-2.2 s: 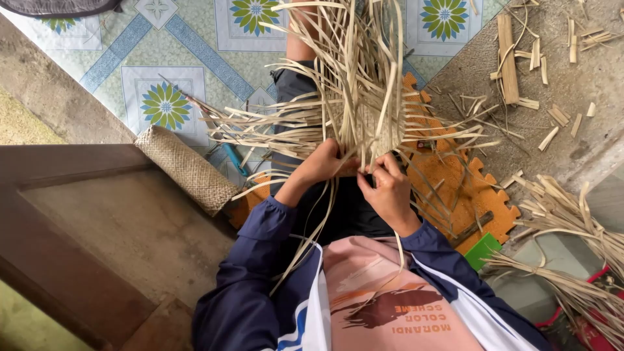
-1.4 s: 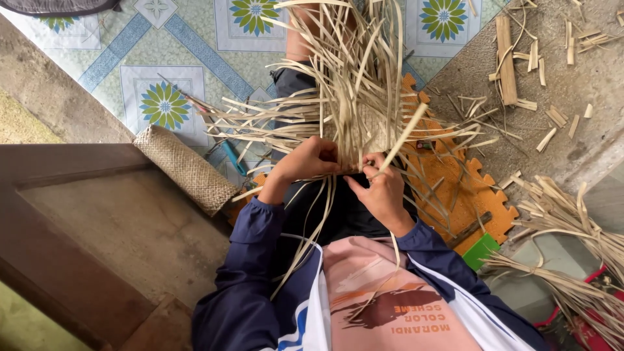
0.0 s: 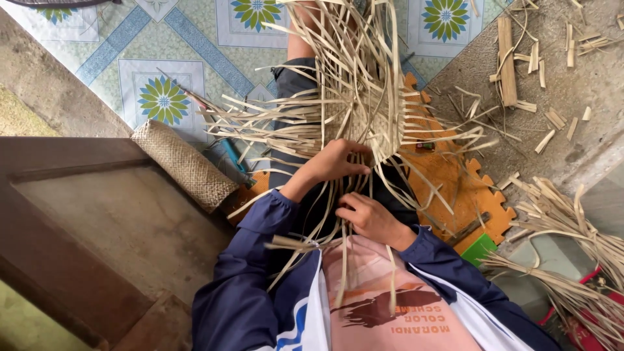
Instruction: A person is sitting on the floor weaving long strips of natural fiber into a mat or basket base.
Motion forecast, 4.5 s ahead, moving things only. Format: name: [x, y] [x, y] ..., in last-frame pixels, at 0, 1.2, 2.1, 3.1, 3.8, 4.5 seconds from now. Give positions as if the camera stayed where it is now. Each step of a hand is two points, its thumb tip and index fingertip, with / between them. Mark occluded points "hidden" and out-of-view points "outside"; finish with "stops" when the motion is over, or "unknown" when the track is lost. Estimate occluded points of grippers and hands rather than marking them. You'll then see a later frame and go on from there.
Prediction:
left hand: [369, 173]/[371, 153] [324, 178]/[321, 175] [339, 177]/[354, 156] [315, 153]/[311, 114] [334, 182]/[330, 170] [364, 172]/[340, 167]
right hand: [352, 207]/[338, 214] [334, 165]/[344, 166] [409, 209]/[403, 207] [364, 179]/[358, 171] [337, 140]/[347, 127] [366, 168]/[377, 161]

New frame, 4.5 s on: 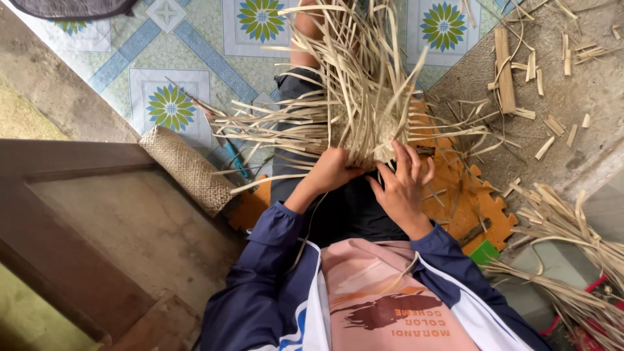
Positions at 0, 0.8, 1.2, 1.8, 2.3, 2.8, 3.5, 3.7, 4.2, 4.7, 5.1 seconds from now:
left hand: [365, 175]/[341, 170] [353, 177]/[348, 166] [342, 185]/[340, 165] [332, 184]/[330, 174] [332, 183]/[330, 177] [339, 181]/[329, 177] [338, 181]/[330, 183] [331, 179]/[334, 180] [356, 186]/[356, 168] [363, 120]/[368, 133] [351, 103]/[357, 113]
right hand: [367, 171]/[377, 165] [350, 182]/[365, 179] [345, 180]/[360, 178] [344, 175]/[356, 177] [345, 176]/[362, 183] [342, 179]/[358, 181] [337, 178]/[347, 175] [341, 180]/[352, 180] [355, 182]/[355, 191] [338, 225]/[339, 235] [359, 196]/[342, 188]

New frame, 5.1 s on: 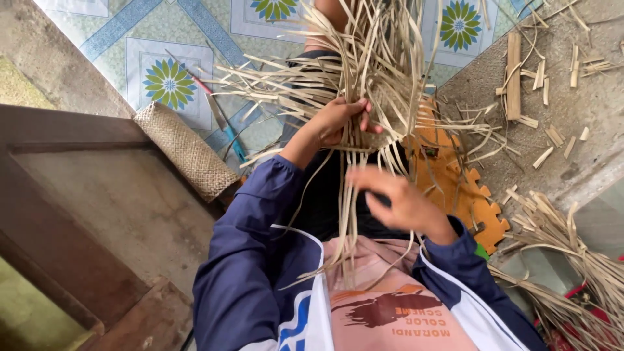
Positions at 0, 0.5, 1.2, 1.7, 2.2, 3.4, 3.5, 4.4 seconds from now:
partly woven fiber mat with loose strips: [376, 107] [373, 107] [383, 113] [381, 110] [385, 119] stops
left hand: [363, 98]/[368, 108] [364, 92]/[370, 103] [334, 164]/[346, 148] [333, 158]/[343, 147] [360, 164]/[358, 157] [373, 166]/[365, 159] [372, 165]/[368, 156] [358, 167]/[352, 155]
right hand: [368, 194]/[352, 185] [424, 243]/[406, 233] [377, 166]/[377, 153] [377, 162]/[368, 146] [393, 90]/[413, 66] [371, 162]/[387, 162] [371, 160]/[388, 163] [356, 164]/[371, 164]

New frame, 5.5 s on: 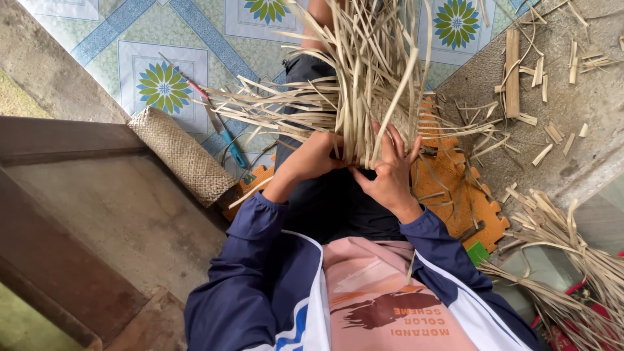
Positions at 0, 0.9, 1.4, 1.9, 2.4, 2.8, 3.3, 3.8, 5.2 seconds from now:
partly woven fiber mat with loose strips: [376, 117] [377, 115] [380, 115] [377, 109] [378, 107] [378, 109] [386, 114] [390, 117] [381, 115]
left hand: [345, 167]/[344, 157] [357, 176]/[359, 161] [379, 167]/[371, 169] [367, 109]/[365, 120] [363, 112]/[363, 120] [355, 103]/[357, 112] [357, 121]/[360, 127] [370, 137]/[372, 108] [379, 154]/[364, 149]
right hand: [349, 165]/[363, 165] [344, 173]/[358, 136] [385, 171]/[376, 180] [341, 233]/[336, 218] [360, 162]/[363, 159] [406, 225]/[399, 216] [380, 171]/[356, 169] [378, 158]/[370, 155] [378, 161]/[389, 154]

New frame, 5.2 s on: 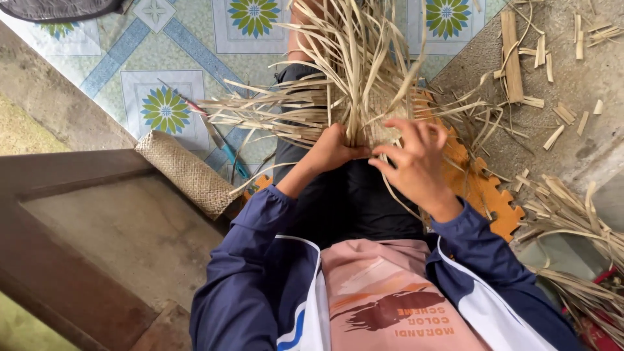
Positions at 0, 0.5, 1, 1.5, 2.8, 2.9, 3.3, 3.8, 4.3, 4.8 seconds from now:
left hand: [371, 154]/[356, 149] [358, 151]/[350, 149] [351, 154]/[347, 146] [352, 151]/[339, 151] [339, 159]/[337, 139] [338, 160]/[337, 143] [336, 155]/[331, 148] [338, 160]/[330, 156] [337, 163]/[341, 157] [367, 163]/[375, 149]
right hand: [369, 160]/[378, 152] [362, 162]/[368, 162] [352, 160]/[364, 165] [342, 155]/[357, 157] [349, 147]/[360, 146] [346, 147]/[359, 149] [352, 151]/[361, 153] [351, 150]/[362, 149] [347, 153]/[357, 146] [363, 173]/[360, 173]

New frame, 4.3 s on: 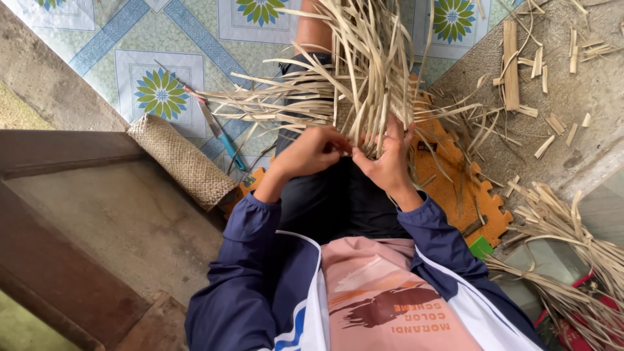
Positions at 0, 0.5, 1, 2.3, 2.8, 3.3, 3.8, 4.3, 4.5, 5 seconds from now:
left hand: [341, 159]/[345, 153] [372, 161]/[380, 147] [359, 88]/[356, 104] [369, 153]/[365, 161] [377, 158]/[371, 160] [383, 164]/[382, 164] [392, 164]/[392, 166] [390, 167]/[390, 159] [395, 148]/[389, 151] [374, 63]/[355, 70]
right hand: [351, 150]/[360, 143] [366, 171]/[363, 171] [335, 246]/[332, 240] [392, 158]/[398, 152] [393, 160]/[396, 152] [397, 163]/[399, 153] [396, 164]/[401, 153] [391, 164]/[399, 157] [375, 176]/[379, 183] [388, 195]/[390, 195]

